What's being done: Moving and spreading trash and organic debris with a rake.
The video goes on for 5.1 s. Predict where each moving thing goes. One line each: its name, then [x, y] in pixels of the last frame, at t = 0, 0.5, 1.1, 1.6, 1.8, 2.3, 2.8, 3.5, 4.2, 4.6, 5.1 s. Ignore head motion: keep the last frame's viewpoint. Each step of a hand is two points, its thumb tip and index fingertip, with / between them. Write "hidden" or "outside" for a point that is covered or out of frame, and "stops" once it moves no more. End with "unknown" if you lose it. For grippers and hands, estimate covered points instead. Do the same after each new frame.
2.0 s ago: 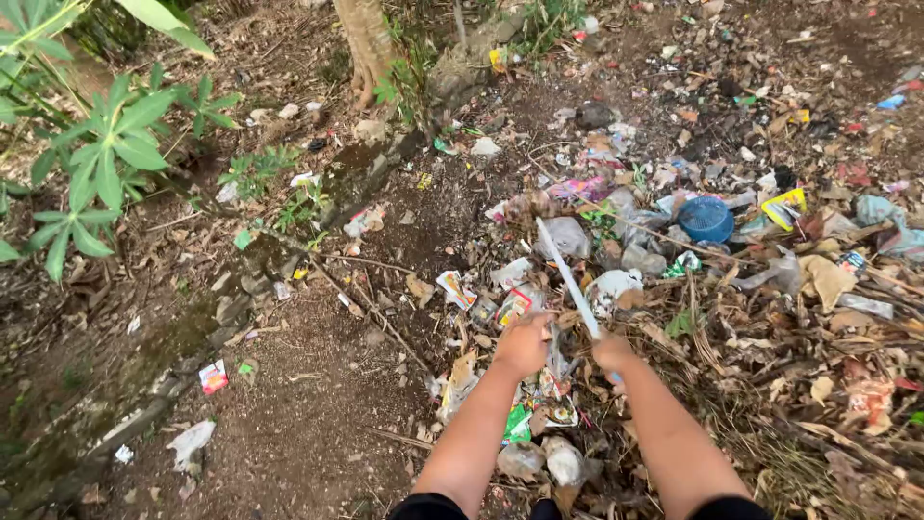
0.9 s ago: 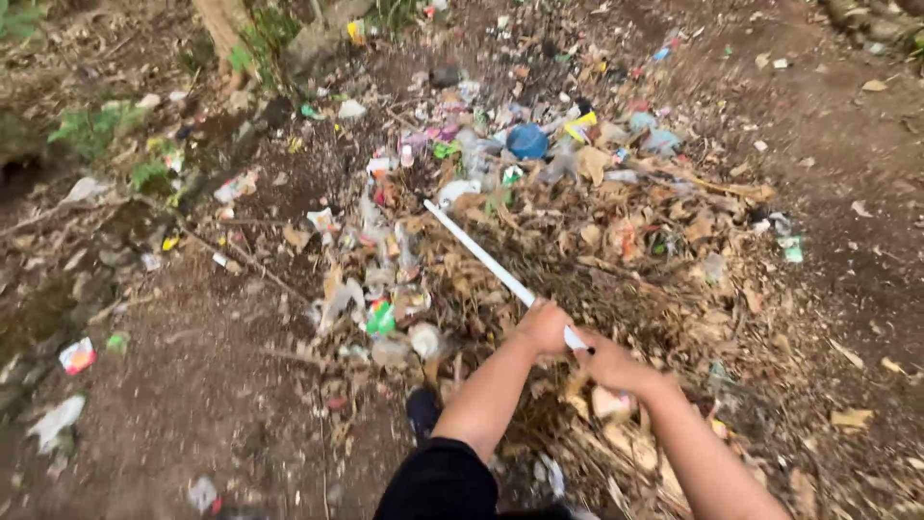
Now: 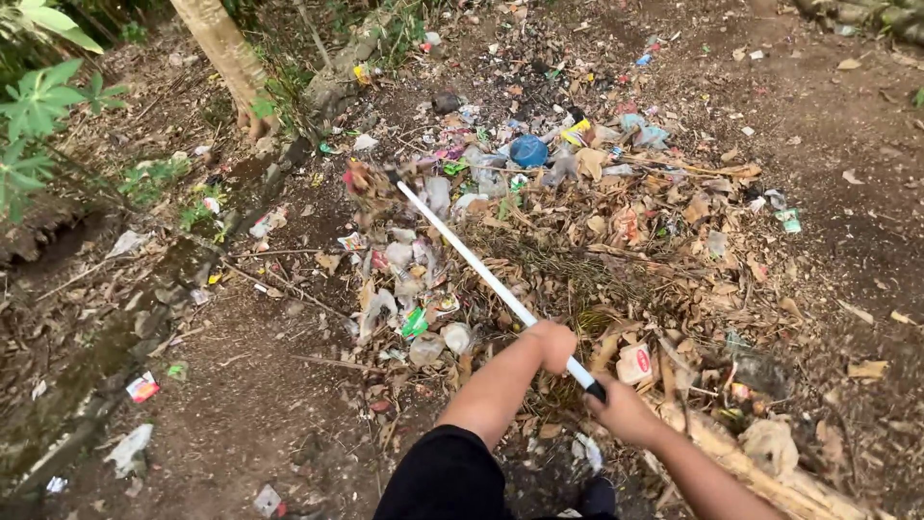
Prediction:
rake with white handle and black head: [484, 272] [378, 277] [306, 386] [392, 356] [429, 339] [522, 315] [505, 354] [546, 459] [703, 408] [914, 302] outside
clump of brown leaves and scraps: [370, 185] [262, 203] [207, 397] [301, 396] [332, 386] [442, 399] [479, 408] hidden hidden hidden hidden
left hand: [555, 364]/[553, 365] [452, 359]/[453, 359] [402, 403]/[402, 393] [477, 343]/[473, 335] [513, 315]/[509, 314] [612, 251]/[598, 257] [532, 306]/[525, 312] [554, 416]/[552, 430] [757, 302]/[749, 318] outside outside
right hand: [586, 399]/[583, 383] [475, 389]/[477, 375] [411, 404]/[411, 394] [492, 332]/[494, 325] [537, 303]/[533, 297] [637, 231]/[615, 230] [568, 266]/[543, 263] [625, 472]/[594, 455] [672, 434]/[666, 420] [779, 347]/[775, 340] [887, 318]/[889, 320]

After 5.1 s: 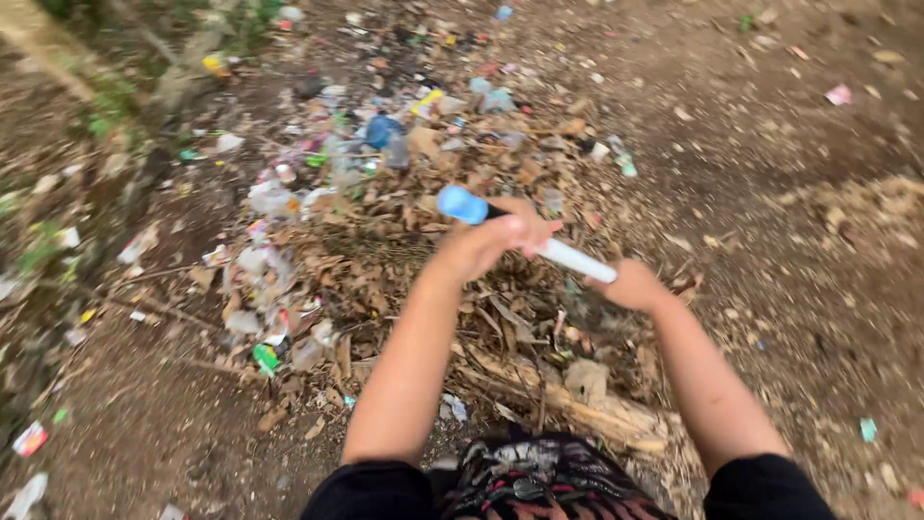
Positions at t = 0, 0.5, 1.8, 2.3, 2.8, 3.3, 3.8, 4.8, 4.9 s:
rake with white handle and black head: [577, 261] [620, 318] [458, 334] [311, 332] [380, 422] outside outside [637, 405] [662, 436]
clump of brown leaves and scraps: hidden [657, 293] hidden hidden hidden outside outside [683, 514] outside
left hand: [519, 221]/[518, 245] [591, 315]/[598, 312] [360, 327]/[350, 338] [92, 273]/[145, 311] [109, 383]/[174, 412] outside outside [619, 253]/[592, 264] [646, 281]/[614, 299]
right hand: [587, 283]/[597, 283] [597, 315]/[603, 312] [478, 334]/[481, 335] [357, 322]/[362, 322] [435, 385]/[444, 385] outside outside [630, 413]/[632, 412] [651, 440]/[652, 445]

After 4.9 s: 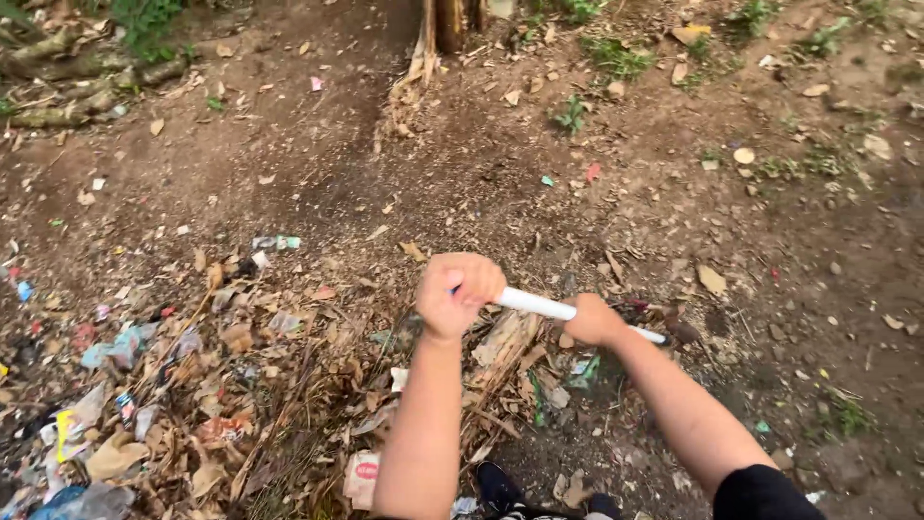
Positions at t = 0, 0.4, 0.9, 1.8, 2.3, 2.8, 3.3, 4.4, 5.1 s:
rake with white handle and black head: [563, 311] [668, 338] [759, 300] [720, 362] [789, 512] outside outside outside outside
clump of brown leaves and scraps: [657, 318] [756, 328] [757, 316] [759, 299] [829, 423] [882, 471] outside outside outside
left hand: [453, 273]/[456, 305] [606, 324]/[603, 349] [742, 289]/[737, 318] [741, 450]/[753, 457] outside outside outside outside unknown
right hand: [557, 323]/[560, 324] [636, 334]/[637, 330] [712, 308]/[708, 303] [687, 358]/[676, 352] [719, 476]/[717, 463] [756, 504]/[737, 485] outside outside outside

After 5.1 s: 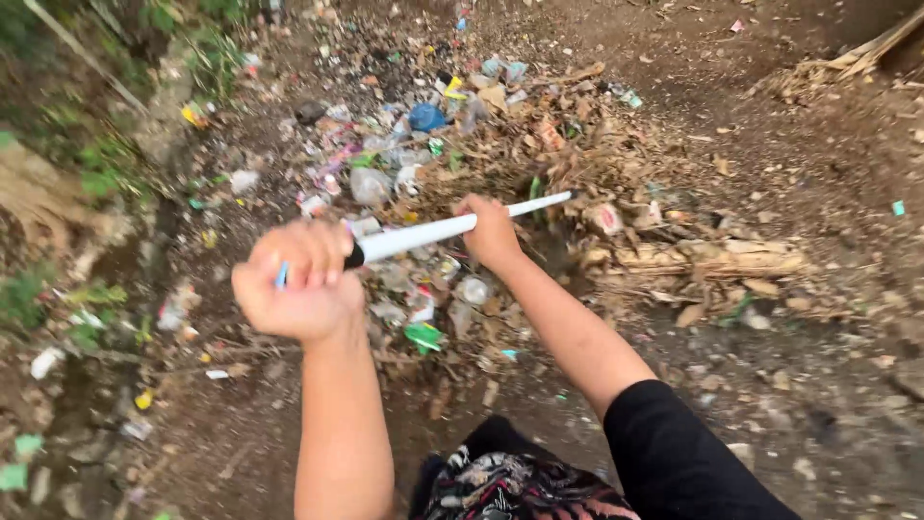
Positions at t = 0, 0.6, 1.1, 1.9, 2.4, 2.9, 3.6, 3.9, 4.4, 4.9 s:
rake with white handle and black head: [459, 224] [470, 246] [661, 345] [555, 323] [418, 262] [321, 177] [406, 209] [420, 141] [393, 121] [404, 149]
clump of brown leaves and scraps: [570, 209] [574, 265] [761, 416] [633, 344] [476, 273] [380, 208] [462, 184] [497, 174] [459, 94] [461, 106]
left hand: [259, 255]/[292, 283] [295, 189]/[307, 217] [553, 231]/[553, 260] [491, 252]/[474, 268] [332, 202]/[323, 215] [152, 74]/[163, 107] [309, 118]/[310, 140] [276, 48]/[283, 78] [272, 96]/[283, 123] [315, 137]/[318, 155]
right hand: [466, 223]/[459, 215] [488, 264]/[489, 251] [658, 362]/[657, 350] [552, 344]/[553, 342] [430, 283]/[435, 283] [363, 204]/[364, 200] [428, 235]/[431, 231] [451, 172]/[452, 172] [418, 149]/[415, 145] [444, 181]/[440, 155]

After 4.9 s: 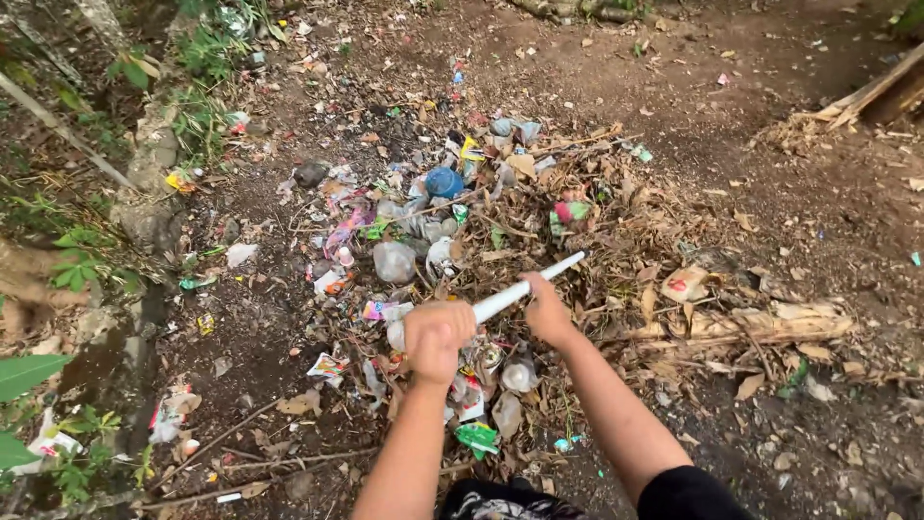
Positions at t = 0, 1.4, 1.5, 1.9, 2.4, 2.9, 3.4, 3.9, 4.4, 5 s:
rake with white handle and black head: [513, 295] [469, 320] [471, 324] [473, 293] [485, 274] [482, 263] [466, 280] [470, 280] [472, 284] [461, 286]
clump of brown leaves and scraps: [585, 246] [561, 228] [568, 223] [591, 148] [594, 110] [517, 153] [517, 159] [517, 162] [507, 174] [479, 196]
left hand: [451, 330]/[446, 345] [419, 374]/[406, 375] [411, 386]/[393, 394] [376, 430]/[367, 437] [445, 362]/[434, 362] [492, 294]/[479, 304] [479, 292]/[473, 305] [488, 247]/[483, 265] [488, 267]/[480, 283] [473, 274]/[471, 290]
right hand: [532, 305]/[524, 276] [498, 289]/[484, 302] [493, 289]/[479, 307] [486, 263]/[477, 276] [473, 267]/[482, 262] [485, 253]/[475, 260] [486, 210]/[475, 214] [509, 203]/[503, 203] [515, 201]/[499, 163] [516, 256]/[503, 231]

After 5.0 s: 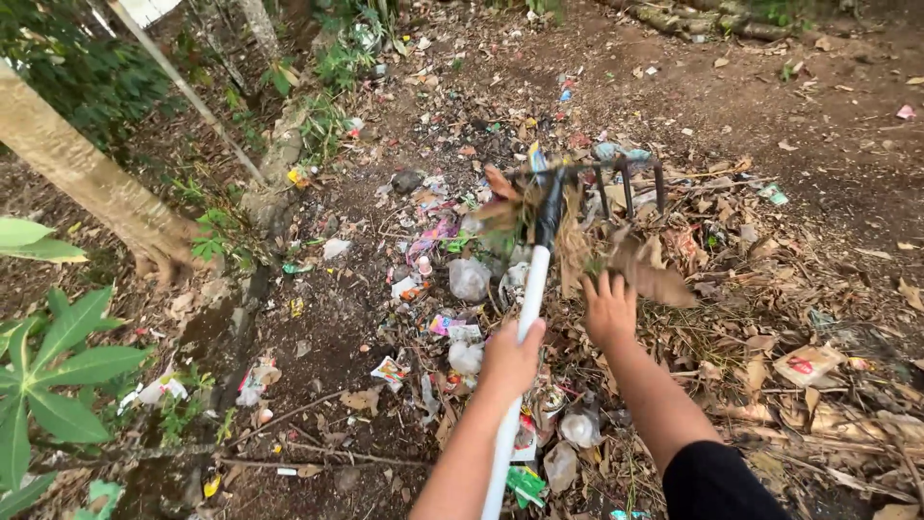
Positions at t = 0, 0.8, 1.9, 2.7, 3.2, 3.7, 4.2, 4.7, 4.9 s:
rake with white handle and black head: [525, 329] [533, 330] [521, 324] [539, 326] [545, 327] [530, 302] [541, 327] [526, 318] [527, 325]
clump of brown leaves and scraps: [563, 231] [525, 219] [505, 210] [512, 210] [522, 216] [514, 160] [535, 203] [514, 184] [516, 190]
left hand: [542, 320]/[536, 336] [547, 325]/[538, 341] [533, 326]/[528, 343] [550, 336]/[537, 347] [555, 336]/[542, 349] [543, 307]/[531, 315] [553, 335]/[540, 345] [539, 326]/[529, 339] [538, 333]/[530, 341]
right hand: [595, 301]/[585, 270] [571, 246]/[582, 229] [577, 274]/[583, 271] [516, 246]/[509, 198] [525, 249]/[529, 203] [558, 310]/[561, 277] [526, 246]/[538, 242] [581, 281]/[588, 287] [552, 265]/[572, 247]

